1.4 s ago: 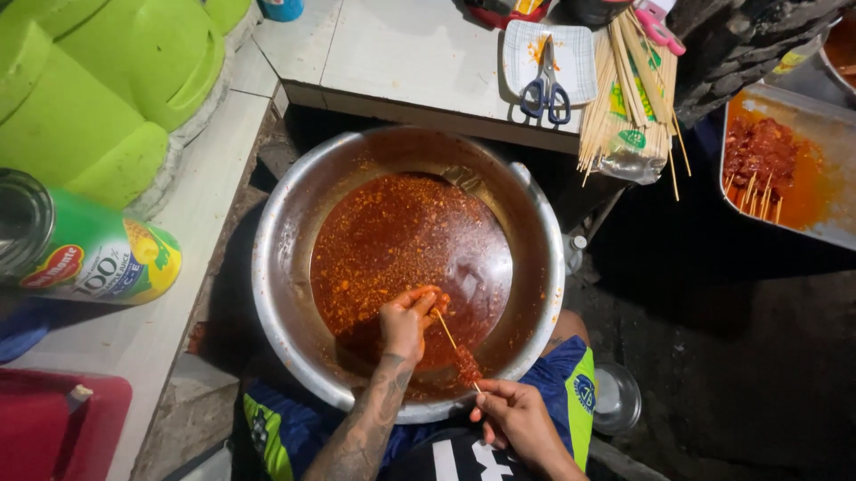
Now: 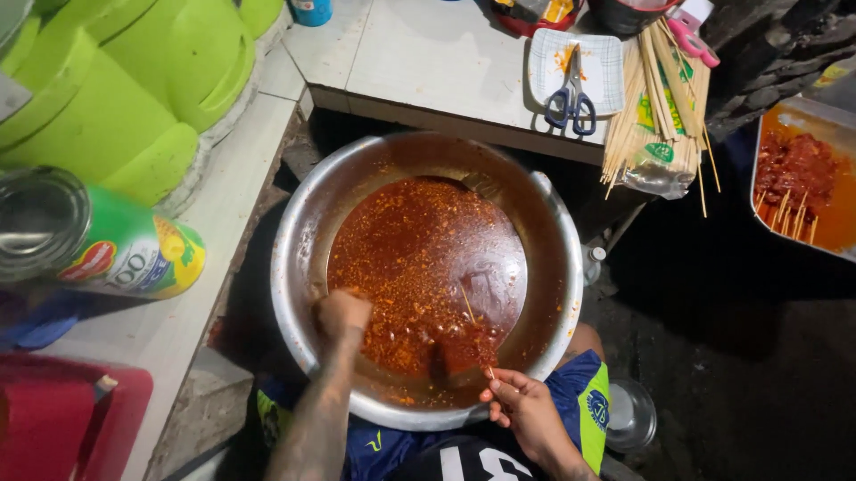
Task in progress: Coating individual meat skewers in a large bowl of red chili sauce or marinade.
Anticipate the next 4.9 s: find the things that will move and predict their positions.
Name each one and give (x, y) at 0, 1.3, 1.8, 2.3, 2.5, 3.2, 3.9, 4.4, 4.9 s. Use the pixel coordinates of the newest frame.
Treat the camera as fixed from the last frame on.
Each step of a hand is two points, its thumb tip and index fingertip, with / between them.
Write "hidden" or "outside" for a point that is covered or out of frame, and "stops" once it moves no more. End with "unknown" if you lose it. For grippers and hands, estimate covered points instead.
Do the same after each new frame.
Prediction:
wooden skewer with marinated meat: (481, 346) (485, 358) (468, 366) stops
left hand: (362, 304)/(362, 295) (425, 304)/(423, 290) (413, 288)/(415, 278) (427, 304)/(423, 285) (420, 296)/(416, 286) (429, 302)/(431, 293) (417, 304)/(429, 290) (422, 300)/(424, 286) (425, 302)/(426, 293)
right hand: (490, 382)/(486, 376) (494, 399)/(486, 390) (486, 408)/(478, 399) (482, 401)/(474, 393) (484, 405)/(476, 396) stops

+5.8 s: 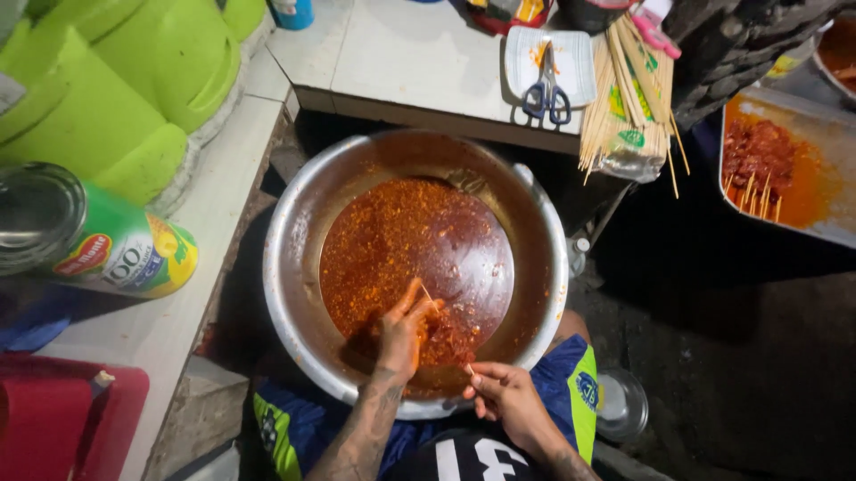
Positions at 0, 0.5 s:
left hand: (431, 302)/(417, 279) (441, 308)/(453, 309)

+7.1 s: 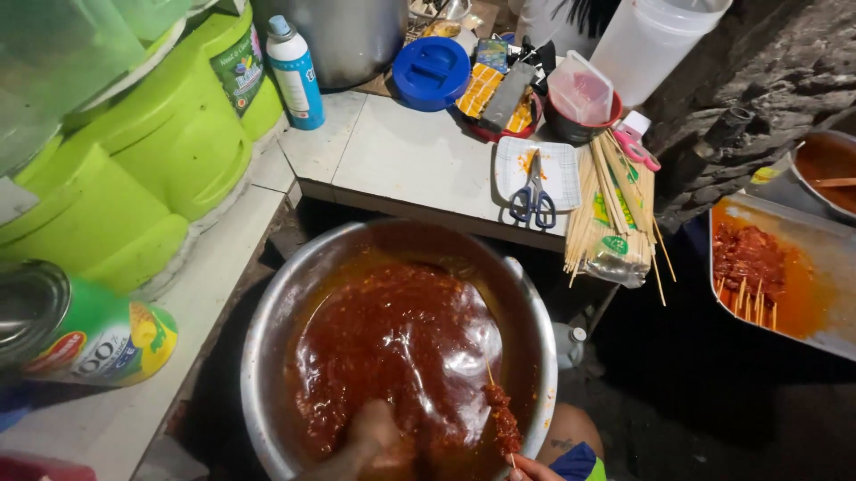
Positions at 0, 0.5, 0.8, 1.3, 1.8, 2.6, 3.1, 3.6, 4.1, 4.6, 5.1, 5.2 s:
wooden skewer with marinated meat: hidden (515, 447) (485, 468) (464, 477) (460, 476) (462, 467) (457, 475) (455, 473) (453, 472) (450, 476) stops
small piece of marinated meat: hidden (469, 424) (430, 412) (413, 411) (417, 410) (410, 397) (411, 402) (419, 402) (421, 410) (423, 410) (425, 422) (424, 421)
left hand: (385, 426)/(394, 432) (446, 431)/(452, 434) (407, 402)/(429, 400) (408, 403)/(420, 394) (419, 404)/(424, 395) (406, 413)/(410, 379) (398, 404)/(411, 382) (414, 406)/(417, 388) (411, 398)/(421, 393) (412, 395)/(415, 389) (420, 405)/(424, 402) (420, 404)/(424, 402)

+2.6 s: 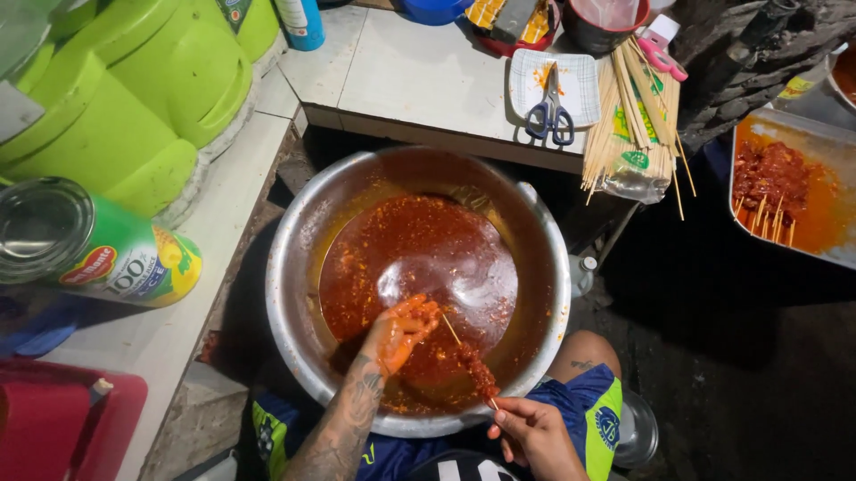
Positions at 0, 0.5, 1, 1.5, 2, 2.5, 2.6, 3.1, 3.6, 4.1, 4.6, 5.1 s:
wooden skewer with marinated meat: (476, 370) (471, 377) (470, 375) (467, 373) (465, 377) (463, 379) (463, 379) (462, 368) (459, 360) (451, 359) (482, 339) (504, 342)
small piece of marinated meat: (424, 313) (426, 315) (433, 315) (436, 321) (437, 322) (440, 333) (438, 332) (451, 342) (450, 337) (439, 335) hidden hidden
left hand: (422, 325)/(423, 298) (414, 316)/(425, 298) (429, 318)/(431, 304) (426, 310)/(435, 306) (426, 309)/(429, 305) (434, 318)/(438, 316) (435, 317)/(438, 315) (461, 336)/(460, 331) (440, 324)/(430, 298) (450, 345)/(447, 327) (383, 299)/(370, 316) (483, 358)/(476, 358)
right hand: (495, 412)/(486, 403) (490, 417)/(482, 409) (488, 416)/(479, 409) (485, 418)/(476, 409) (482, 419)/(473, 410) (480, 421)/(472, 416) (481, 421)/(473, 416) (477, 410)/(471, 405) (476, 402)/(470, 396) (465, 402)/(460, 396) (494, 383)/(488, 376) (514, 388)/(507, 379)

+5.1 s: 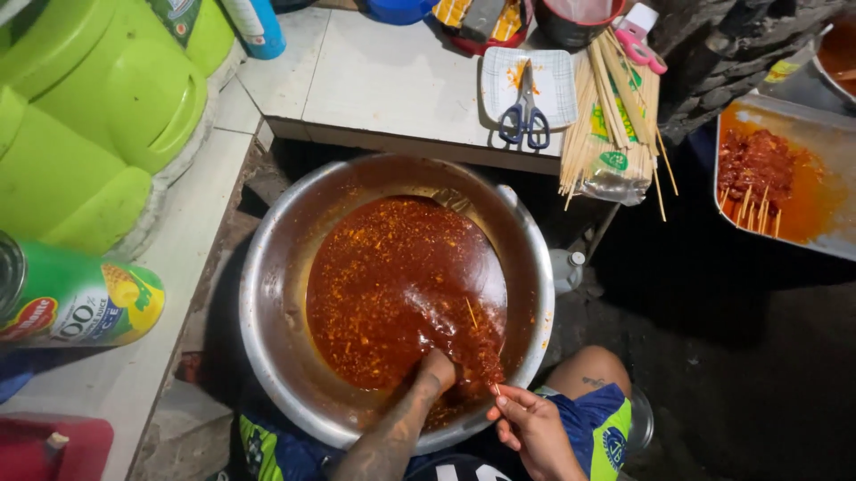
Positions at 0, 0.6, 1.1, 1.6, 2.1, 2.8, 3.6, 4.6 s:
wooden skewer with marinated meat: (486, 351) (497, 365) (500, 364) (500, 369) (499, 366) (461, 386) (450, 387) (445, 394)
small piece of marinated meat: hidden hidden hidden hidden (467, 346) (424, 336) (415, 334) (424, 349)
left hand: (467, 366)/(460, 365) (485, 350)/(480, 344) (485, 356)/(482, 356) (491, 365)/(503, 347) (461, 357)/(476, 334) (425, 321)/(425, 317) (409, 323)/(411, 318) (416, 334)/(416, 331)
right hand: (496, 399)/(489, 389) (509, 412)/(503, 401) (513, 415)/(507, 402) (513, 416)/(507, 403) (513, 415)/(507, 405) (483, 431)/(473, 420) (468, 432)/(462, 422) (459, 436)/(454, 430)

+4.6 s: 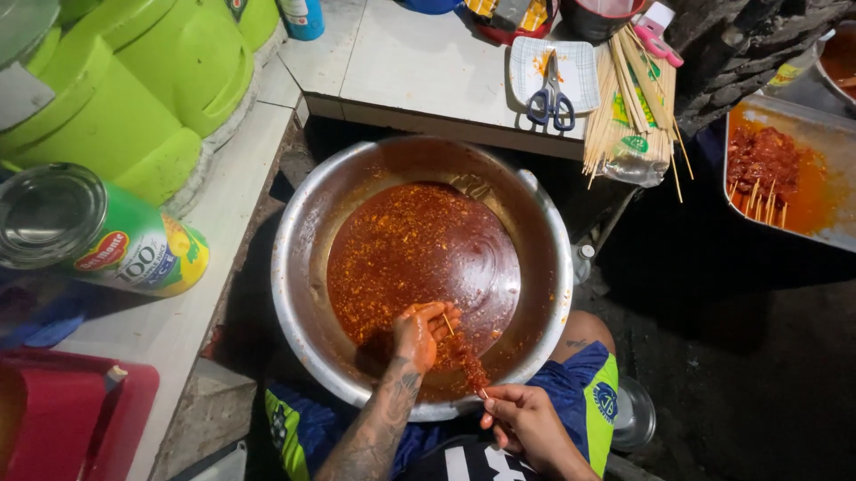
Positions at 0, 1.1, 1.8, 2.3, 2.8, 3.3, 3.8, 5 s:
wooden skewer with marinated meat: (469, 362) (466, 338) (517, 339) (520, 346) (489, 365) (482, 370) (481, 369) (473, 347)
small piece of marinated meat: hidden hidden hidden (466, 324) (441, 321) (440, 315) (449, 317) (458, 318)
left hand: (441, 306)/(440, 304) (418, 316)/(418, 311) (489, 340)/(483, 340) (461, 307)/(476, 311) (434, 309)/(440, 304) (438, 309)/(432, 304) (447, 309)/(441, 308) (454, 331)/(460, 301)
right hand: (484, 400)/(478, 397) (484, 380)/(480, 376) (531, 383)/(522, 377) (536, 392)/(527, 385) (510, 404)/(502, 401) (500, 405)/(492, 405) (494, 404)/(486, 400) (490, 380)/(482, 375)

